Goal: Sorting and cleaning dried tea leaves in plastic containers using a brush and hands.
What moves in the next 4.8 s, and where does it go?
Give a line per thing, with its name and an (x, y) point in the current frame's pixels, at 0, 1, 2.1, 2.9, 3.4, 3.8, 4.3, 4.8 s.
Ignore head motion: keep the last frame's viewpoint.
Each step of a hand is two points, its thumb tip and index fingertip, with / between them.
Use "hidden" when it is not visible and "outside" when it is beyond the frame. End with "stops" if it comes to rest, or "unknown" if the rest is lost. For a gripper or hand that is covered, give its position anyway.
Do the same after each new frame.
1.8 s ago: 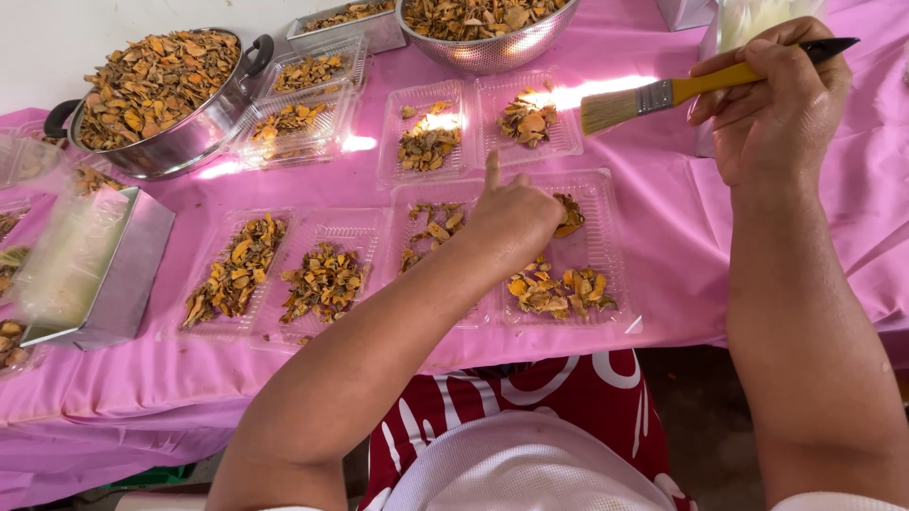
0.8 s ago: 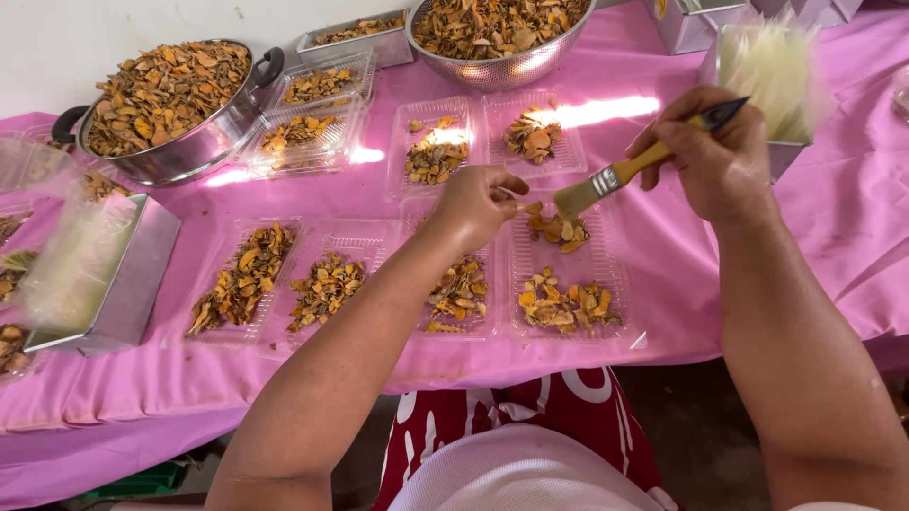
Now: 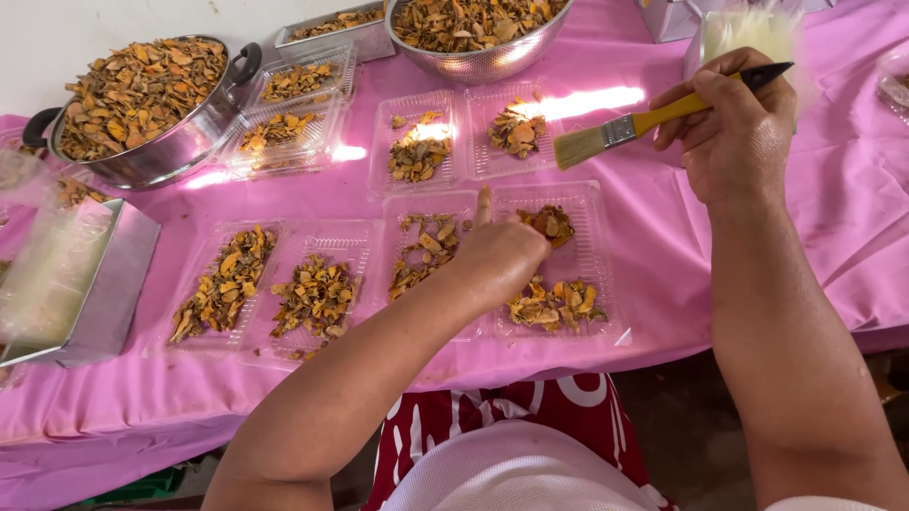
yellow-handled paintbrush: (668, 114) (616, 145) (663, 112) (622, 161) (662, 112) (664, 115) (659, 117) (603, 187)
left hand: (528, 278)/(523, 292) (502, 188)/(507, 180) (518, 273)/(518, 288) (512, 206)/(505, 166) (531, 192)/(531, 162) (562, 292)/(558, 303) (552, 275)/(534, 305) (506, 244)/(510, 240)
right hand: (696, 80)/(705, 89) (640, 122)/(640, 123) (689, 84)/(696, 91) (647, 128)/(645, 136) (692, 80)/(698, 91) (693, 82)/(699, 92) (690, 84)/(693, 95) (624, 164)/(616, 162)

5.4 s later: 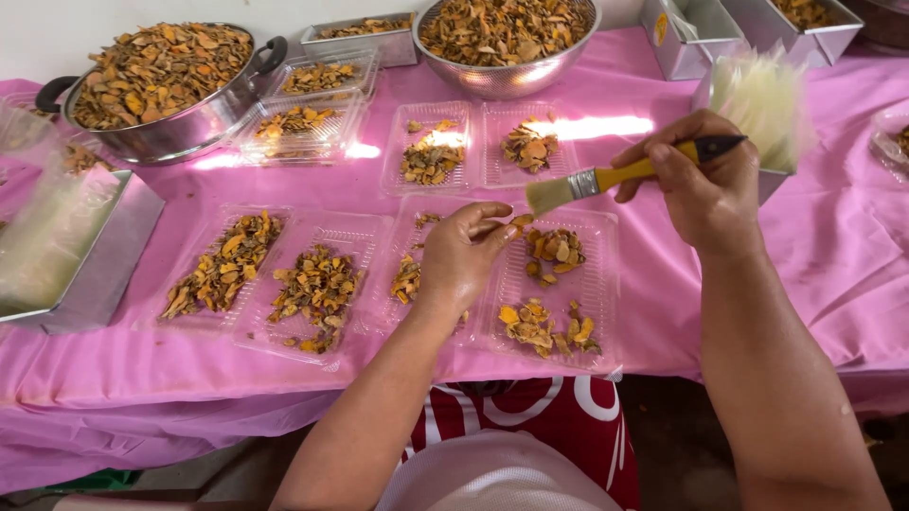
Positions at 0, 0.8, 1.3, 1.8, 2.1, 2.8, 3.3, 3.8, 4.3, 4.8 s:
yellow-handled paintbrush: (633, 170) (650, 154) (649, 155) (611, 188) (618, 174) (666, 148) (674, 142) stops
curled brown dried piece: hidden hidden hidden (509, 237) (495, 215) (508, 200) hidden hidden hidden hidden
left hand: (515, 233)/(512, 213) (515, 318)/(551, 300) (513, 302)/(518, 316) (512, 245)/(515, 241) (493, 219)/(500, 215) (509, 204)/(514, 197) (535, 255)/(535, 270) (553, 252)/(539, 274) (534, 297)/(533, 309) (560, 264)/(559, 275)
right hand: (651, 153)/(646, 153) (668, 128)/(676, 133) (666, 127)/(672, 135) (638, 178)/(630, 173) (644, 165)/(641, 154) (689, 118)/(694, 129) (700, 116)/(704, 124) stops

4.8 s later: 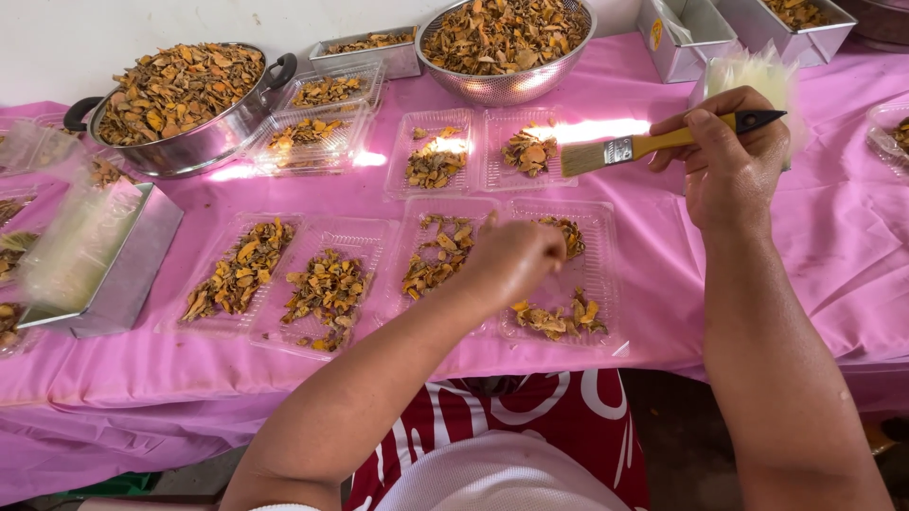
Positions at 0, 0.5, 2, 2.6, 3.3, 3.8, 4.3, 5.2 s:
yellow-handled paintbrush: (669, 139) (620, 169) (670, 136) (633, 185) (676, 137) (675, 136) (675, 136) (626, 179)
small tan dried piece: hidden hidden hidden hidden hidden hidden (579, 266) (540, 206)
left hand: (562, 262)/(561, 273) (522, 191)/(515, 170) (551, 301)/(567, 325) (520, 223)/(533, 187) (522, 196)/(521, 155) (555, 295)/(551, 309) (572, 263)/(571, 274) (530, 210)/(532, 212)
right hand: (693, 116)/(697, 122) (630, 150)/(635, 159) (692, 118)/(696, 125) (655, 158)/(654, 171) (710, 114)/(716, 122) (706, 113)/(713, 122) (704, 112)/(711, 120) (627, 156)/(629, 168)

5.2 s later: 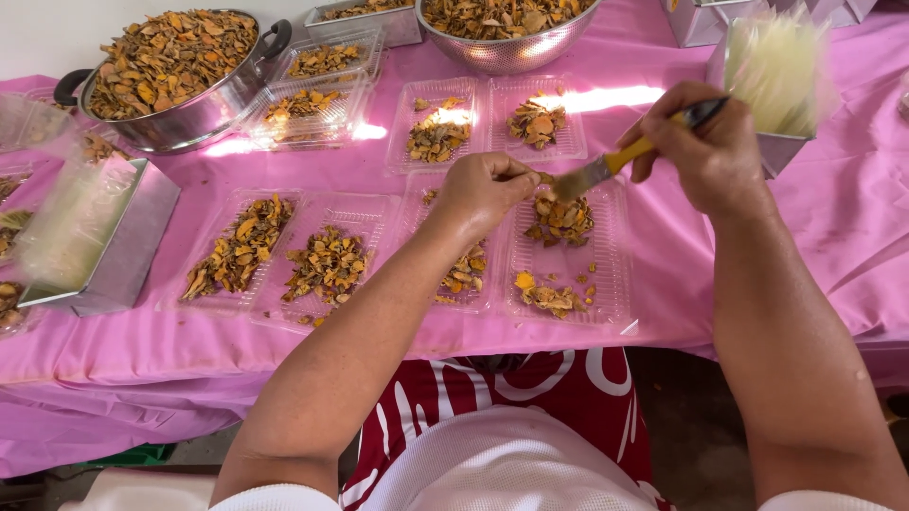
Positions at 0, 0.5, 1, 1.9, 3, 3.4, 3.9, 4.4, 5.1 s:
yellow-handled paintbrush: (639, 149) (673, 119) (684, 113) (664, 126) (690, 106) (689, 106) (650, 129) (653, 129) (694, 109)
bright orange dried piece: (524, 281) (524, 281) (524, 281) (524, 281) hidden hidden (531, 173) (550, 174) (566, 198)
left hand: (536, 183)/(538, 185) (561, 223)/(557, 228) (581, 221)/(592, 219) (550, 175)/(553, 159) (504, 280)/(513, 295) (525, 258)/(530, 279) (532, 174)/(522, 147) (539, 173)/(536, 136) (554, 274)/(541, 290)
right hand: (641, 124)/(643, 137) (689, 95)/(692, 99) (704, 88)/(713, 100) (681, 94)/(688, 106) (710, 83)/(716, 87) (710, 83)/(715, 89) (658, 104)/(665, 112) (675, 100)/(681, 112) (718, 83)/(727, 89)

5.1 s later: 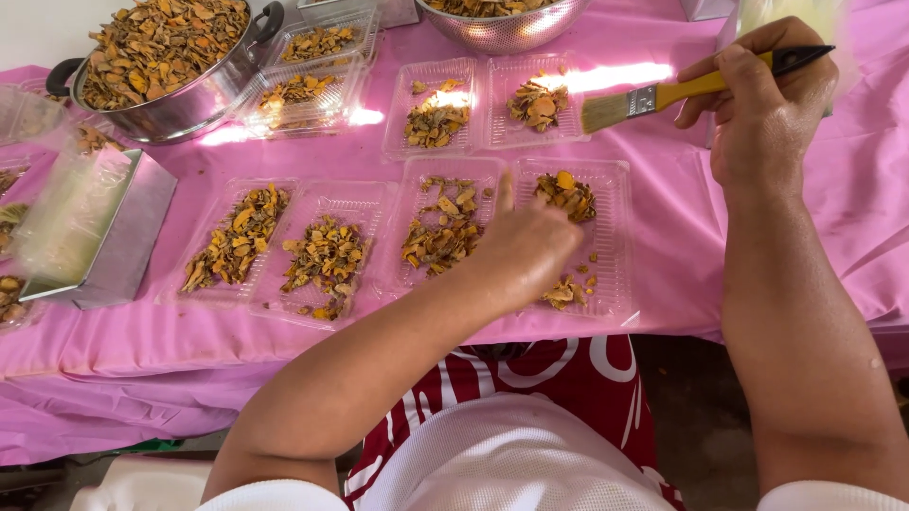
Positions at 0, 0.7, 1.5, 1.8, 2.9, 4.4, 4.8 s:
yellow-handled paintbrush: (702, 85) (696, 89) (667, 95) (682, 100) (681, 101) (689, 91) (689, 92)
left hand: (554, 261)/(541, 277) (559, 199)/(570, 181) (536, 151)/(528, 118) (533, 141)/(536, 109) (537, 268)/(533, 277) (529, 219)/(543, 231) (519, 287)/(538, 307)
right hand: (728, 56)/(737, 62) (722, 55)/(727, 67) (690, 67)/(699, 77) (705, 69)/(720, 79) (699, 72)/(703, 82) (717, 63)/(727, 71) (716, 61)/(725, 73)

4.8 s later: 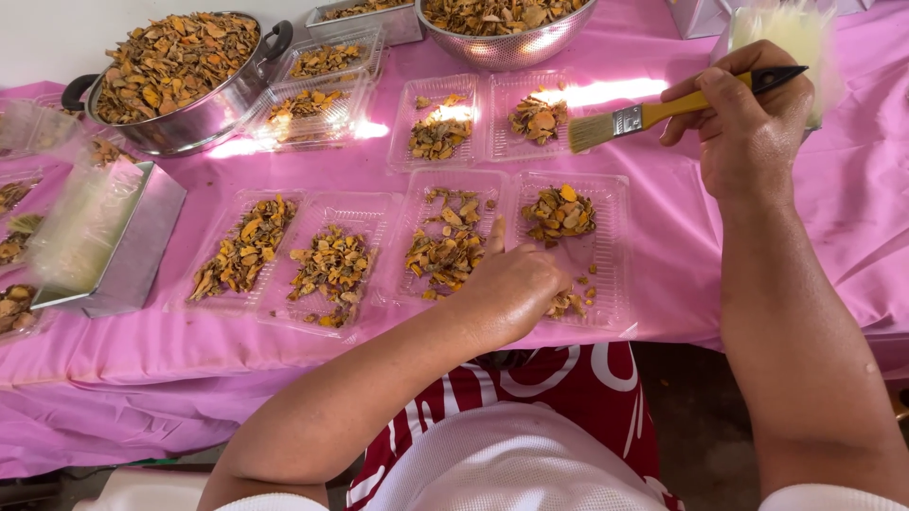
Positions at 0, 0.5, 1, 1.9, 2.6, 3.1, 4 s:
yellow-handled paintbrush: (682, 105) (645, 160) (653, 125) (676, 106) (679, 104) (644, 136) (675, 114)
left hand: (521, 293)/(539, 312) (533, 224)/(529, 160) (544, 215)/(518, 132) (543, 248)/(536, 259) (541, 268)/(537, 281) (527, 208)/(528, 197) (514, 281)/(516, 305)
right hand: (706, 76)/(715, 87) (666, 136)/(665, 142) (662, 94)/(671, 110) (705, 76)/(715, 87) (707, 74)/(718, 85) (653, 107)/(657, 114) (692, 82)/(699, 90)

